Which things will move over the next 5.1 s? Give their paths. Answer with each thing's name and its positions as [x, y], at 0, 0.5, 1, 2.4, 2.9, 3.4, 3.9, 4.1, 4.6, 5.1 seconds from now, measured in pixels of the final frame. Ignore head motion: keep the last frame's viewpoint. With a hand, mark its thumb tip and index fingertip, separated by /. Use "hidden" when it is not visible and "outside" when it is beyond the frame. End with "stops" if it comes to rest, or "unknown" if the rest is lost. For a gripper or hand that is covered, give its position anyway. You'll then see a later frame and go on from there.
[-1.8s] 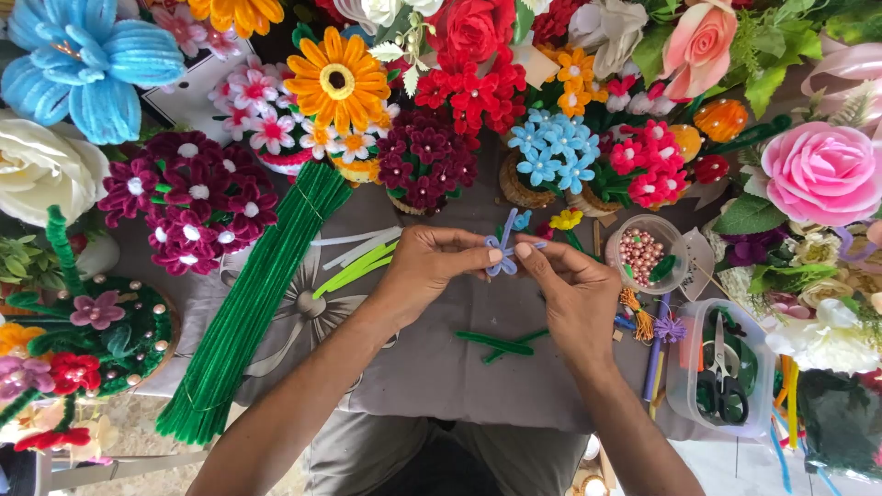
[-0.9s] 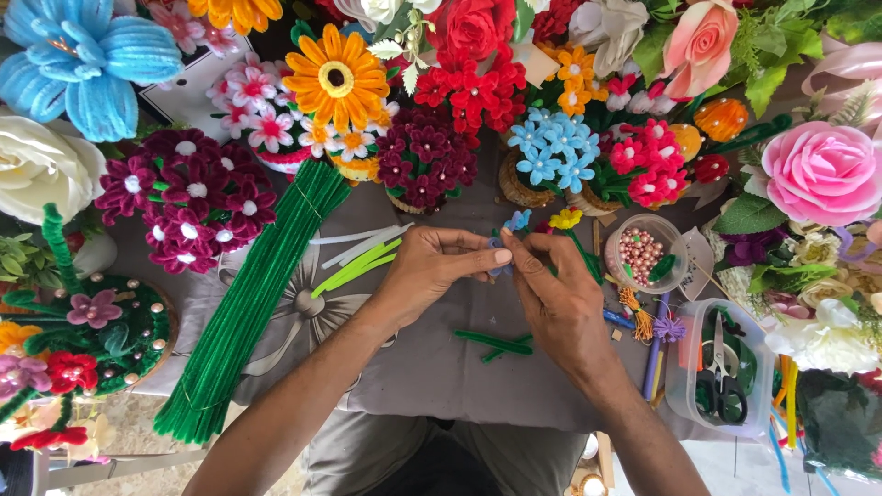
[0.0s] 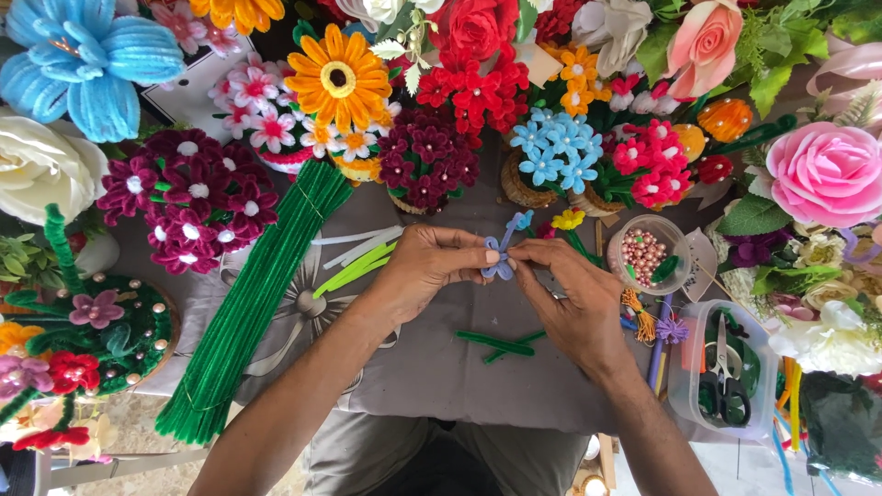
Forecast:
left hand: [495, 259]/[495, 249] [491, 263]/[494, 264] [495, 270]/[496, 266] [500, 275]/[498, 264] [497, 276]/[496, 259] [499, 254]/[498, 240] [504, 252]/[500, 242] [500, 247]/[496, 240] stops
right hand: [511, 258]/[510, 249] [513, 264]/[505, 262] [512, 271]/[503, 272] [505, 278]/[506, 278] [520, 270]/[510, 252] [521, 247]/[519, 242] [513, 244]/[517, 237] [505, 248]/[506, 243] [511, 246]/[507, 238] [515, 249]/[517, 242]

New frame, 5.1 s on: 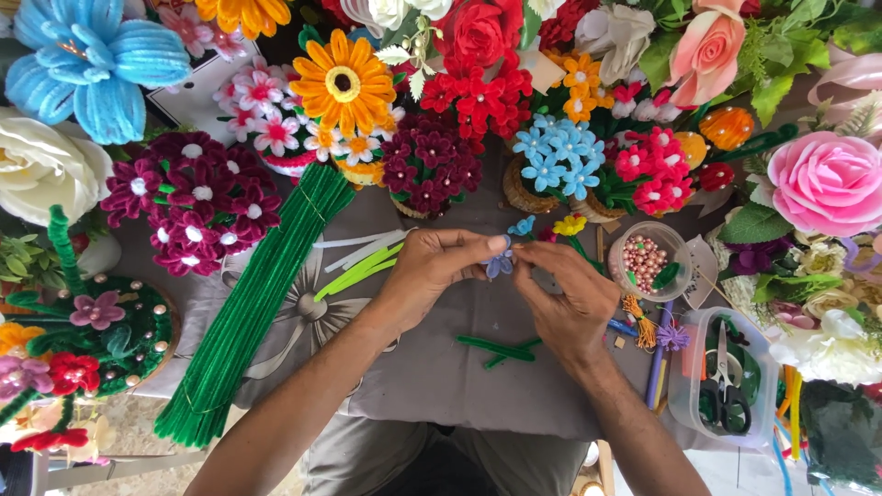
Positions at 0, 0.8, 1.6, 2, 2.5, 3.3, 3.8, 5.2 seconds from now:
small lavender pipe-cleaner flower: [499, 258] [497, 257] [498, 264] [498, 271] [499, 274] [508, 279] [503, 270] [509, 268]
left hand: [502, 246]/[503, 244] [502, 257]/[498, 250] [494, 260]/[498, 257] [495, 267]/[501, 263] [498, 270]/[502, 263] [511, 286]/[510, 267] [502, 268]/[501, 255] [505, 269]/[504, 254]
right hand: [517, 255]/[519, 247] [509, 255]/[513, 245] [507, 270]/[513, 247] [512, 274]/[499, 268] [511, 282]/[503, 271] [519, 280]/[523, 295] [521, 280]/[515, 255] [535, 259]/[525, 269]

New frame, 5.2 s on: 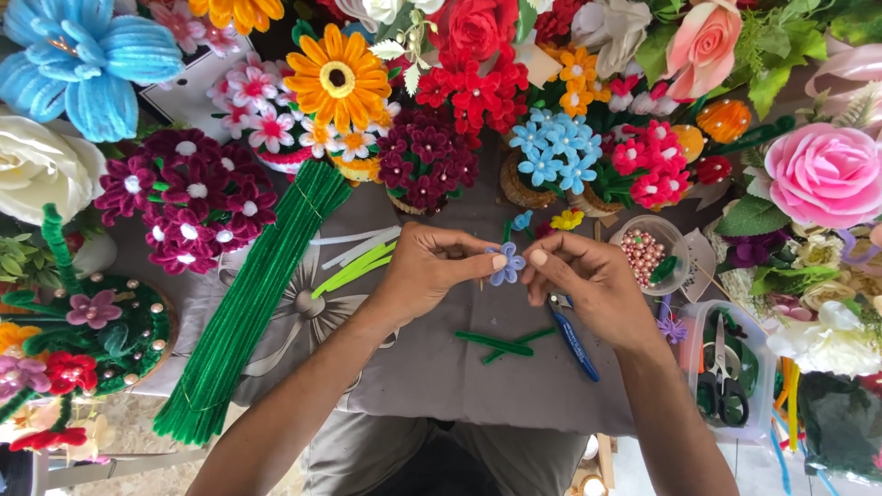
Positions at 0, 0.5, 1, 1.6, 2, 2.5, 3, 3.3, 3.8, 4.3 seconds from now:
small lavender pipe-cleaner flower: [506, 263] [508, 271] [498, 243] [502, 254] [508, 261] [501, 249] [498, 249] [496, 238] [502, 250] [497, 232]
left hand: [502, 264]/[501, 249] [505, 267]/[508, 248] [497, 242]/[494, 229] [501, 263]/[501, 241] [502, 266]/[500, 244] [507, 264]/[505, 240] [510, 261]/[506, 241] [503, 251]/[497, 230] [511, 261]/[508, 243] [504, 244]/[498, 228]
right hand: [532, 254]/[522, 265] [512, 257]/[514, 259] [506, 265]/[505, 262] [520, 245]/[511, 247] [521, 249]/[515, 258] [520, 246]/[513, 248] [518, 242]/[516, 256] [516, 244]/[512, 248] stops

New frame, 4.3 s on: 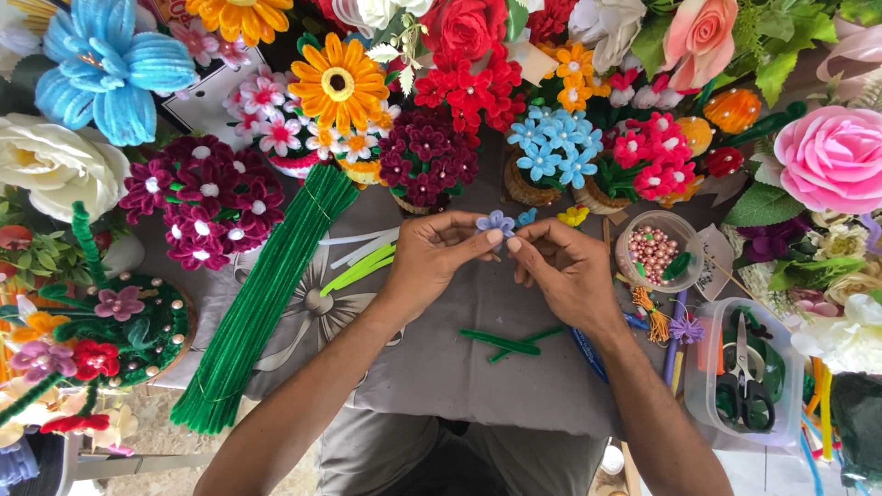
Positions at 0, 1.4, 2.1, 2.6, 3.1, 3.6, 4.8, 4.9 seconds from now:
small lavender pipe-cleaner flower: [496, 226] [498, 231] [500, 243] [497, 242] [492, 247] stops
left hand: [503, 237]/[498, 222] [502, 238]/[498, 225] [506, 247]/[505, 229] [496, 244]/[496, 232] [496, 247]/[495, 234] [498, 250]/[495, 235] stops

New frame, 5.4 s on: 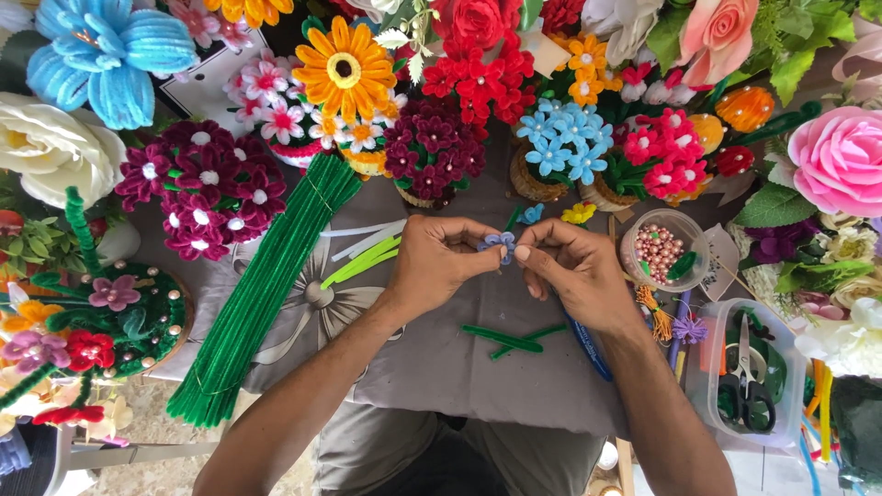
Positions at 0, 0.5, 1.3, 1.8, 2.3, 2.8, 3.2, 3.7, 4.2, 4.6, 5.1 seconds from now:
right hand: [523, 250]/[517, 253] [519, 254]/[517, 256] [512, 245]/[512, 228] [520, 242]/[510, 232] [520, 245]/[510, 233] [524, 241]/[519, 229] [521, 243]/[521, 241] [518, 248]/[514, 254] [521, 247]/[514, 239] [515, 247]/[511, 230] [516, 249]/[510, 237]

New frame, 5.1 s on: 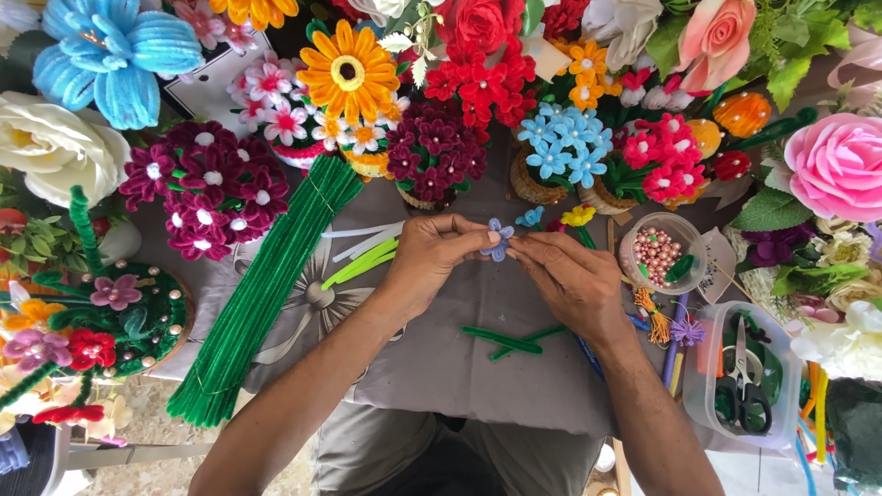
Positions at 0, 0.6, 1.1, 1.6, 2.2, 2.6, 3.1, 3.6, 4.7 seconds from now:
right hand: [516, 251]/[511, 239] [519, 246]/[512, 231] [521, 243]/[517, 245] [519, 250]/[515, 257] [518, 246]/[512, 229] [508, 250]/[505, 237] [514, 251]/[505, 238] [518, 247]/[515, 244] [514, 244]/[514, 229]

